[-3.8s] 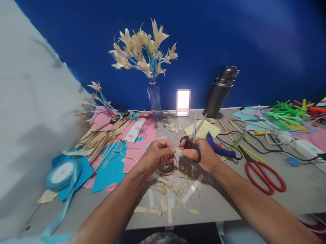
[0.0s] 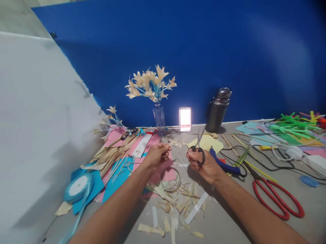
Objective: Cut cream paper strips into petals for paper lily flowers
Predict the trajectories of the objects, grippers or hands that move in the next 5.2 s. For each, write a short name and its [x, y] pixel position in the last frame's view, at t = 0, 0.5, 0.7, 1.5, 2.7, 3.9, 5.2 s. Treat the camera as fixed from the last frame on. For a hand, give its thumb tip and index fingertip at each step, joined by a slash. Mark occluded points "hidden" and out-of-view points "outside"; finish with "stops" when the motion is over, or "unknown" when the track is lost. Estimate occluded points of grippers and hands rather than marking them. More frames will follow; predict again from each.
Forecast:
black-handled scissors: [197, 147] [199, 148] [197, 147] outside [221, 200] [207, 195] [207, 195]
cream paper strip: hidden hidden hidden hidden hidden [181, 208] [180, 196]
left hand: [172, 145]/[170, 147] [170, 136]/[169, 136] [152, 164]/[153, 171] outside [159, 193]/[162, 196] [169, 209]/[162, 210] [178, 202]/[173, 209]
right hand: [189, 154]/[191, 156] [188, 154]/[190, 158] [189, 152]/[190, 157] outside [230, 212]/[228, 200] [194, 201]/[196, 211] [196, 197]/[199, 193]

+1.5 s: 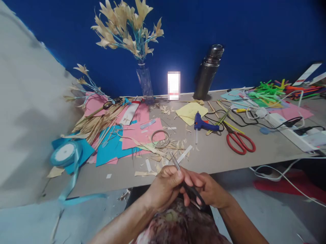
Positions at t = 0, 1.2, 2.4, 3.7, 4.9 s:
black-handled scissors: [185, 183] [201, 148] [191, 142] [191, 142] [177, 165]
cream paper strip: hidden hidden [169, 154] [168, 147] [162, 139]
left hand: [186, 172]/[194, 188] [150, 149]/[153, 151] [158, 154]/[152, 157] [167, 150]/[162, 157] [159, 146]/[155, 150]
right hand: [190, 203]/[181, 193] [207, 155]/[207, 148] [180, 148]/[181, 156] [182, 147]/[184, 144] [175, 178]/[181, 172]

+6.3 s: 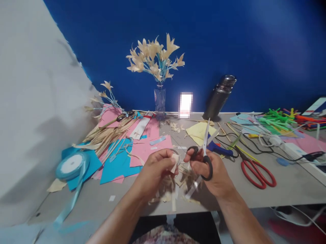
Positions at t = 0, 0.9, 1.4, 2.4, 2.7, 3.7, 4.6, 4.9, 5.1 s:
black-handled scissors: [203, 152] [209, 161] [207, 162] [210, 161] [217, 162] [210, 162] [211, 163] [209, 162] [207, 164]
cream paper strip: [175, 162] [185, 173] [183, 169] [192, 171] [188, 170] [191, 175] [186, 171] [190, 173] [187, 170]
left hand: [179, 159]/[175, 165] [193, 177]/[180, 180] [192, 172]/[183, 175] [186, 173]/[192, 177] [183, 170]/[185, 175] [183, 165]/[186, 176] [190, 177]/[187, 178] [189, 180]/[184, 180] [192, 176]/[186, 177]
right hand: [193, 165]/[190, 155] [190, 172]/[193, 166] [188, 172]/[191, 166] [198, 169]/[195, 166] [197, 171]/[200, 162] [193, 173]/[194, 168] [198, 173]/[194, 168] [192, 171]/[192, 167] [189, 170]/[192, 165]

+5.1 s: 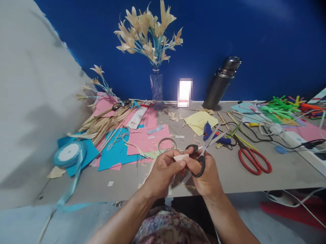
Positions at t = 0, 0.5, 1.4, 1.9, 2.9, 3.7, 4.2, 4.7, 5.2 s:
cream paper strip: [181, 158] [180, 159] [180, 165] [181, 168] [180, 166] [180, 164] [180, 166] [180, 169] [171, 170]
left hand: [186, 163]/[180, 164] [183, 161]/[177, 167] [178, 163]/[174, 170] [185, 169]/[179, 171] [185, 165]/[179, 171] [181, 164]/[177, 169] [181, 165]/[177, 170] [180, 168]/[175, 176] [170, 173]/[168, 177]
right hand: [183, 157]/[187, 153] [181, 158]/[185, 154] [181, 163]/[185, 158] [181, 167]/[183, 161] [183, 165]/[183, 160] [190, 165]/[186, 158] [185, 162]/[185, 158] [186, 166]/[185, 162] [185, 171]/[183, 164]

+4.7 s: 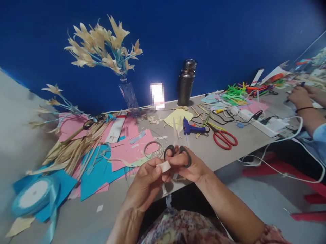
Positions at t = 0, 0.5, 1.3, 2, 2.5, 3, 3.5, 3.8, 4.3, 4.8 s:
black-handled scissors: [178, 144] [175, 149] [175, 147] [164, 176] [165, 180] [165, 182] [163, 182] [172, 156] [173, 151] [156, 177]
cream paper strip: [164, 167] [156, 170] [160, 160] [144, 164] [143, 164] [142, 167] [139, 168] [151, 159] [159, 170] [146, 155]
left hand: [163, 166]/[161, 174] [154, 173]/[156, 178] [159, 164]/[159, 166] [140, 163]/[139, 167] [139, 163]/[139, 166] [138, 165]/[137, 168] [136, 165]/[135, 168] [149, 161]/[147, 163] [160, 168]/[156, 173] [146, 156]/[144, 161]
right hand: [168, 162]/[169, 159] [169, 166]/[168, 162] [160, 162]/[163, 156] [159, 193]/[160, 188] [164, 197]/[165, 198] [164, 202]/[172, 202] [159, 198]/[174, 199] [155, 171]/[158, 165] [159, 167]/[162, 160] [153, 192]/[157, 198]

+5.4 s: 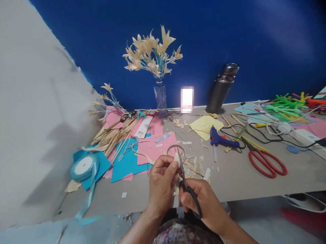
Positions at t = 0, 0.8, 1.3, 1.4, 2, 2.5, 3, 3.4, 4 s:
black-handled scissors: [184, 183] [184, 185] [184, 186] [184, 186] [185, 187] [209, 171] [207, 173] [191, 198] [188, 196]
cream paper strip: [176, 159] [176, 162] [175, 163] [175, 163] [175, 166] [186, 172] [189, 180] [179, 168] [177, 167]
left hand: [177, 162]/[174, 167] [176, 167]/[172, 171] [175, 166]/[173, 172] [175, 167]/[173, 172] [176, 167]/[172, 173] [186, 174]/[182, 174] [191, 181]/[186, 183] [180, 167]/[175, 169] [179, 166]/[174, 169]
right hand: [182, 198]/[184, 206] [180, 202]/[184, 210] [181, 204]/[184, 210] [181, 205]/[184, 211] [180, 203]/[186, 214] [189, 180]/[192, 172] [192, 188]/[193, 181] [188, 220]/[186, 216] [177, 215]/[187, 219]

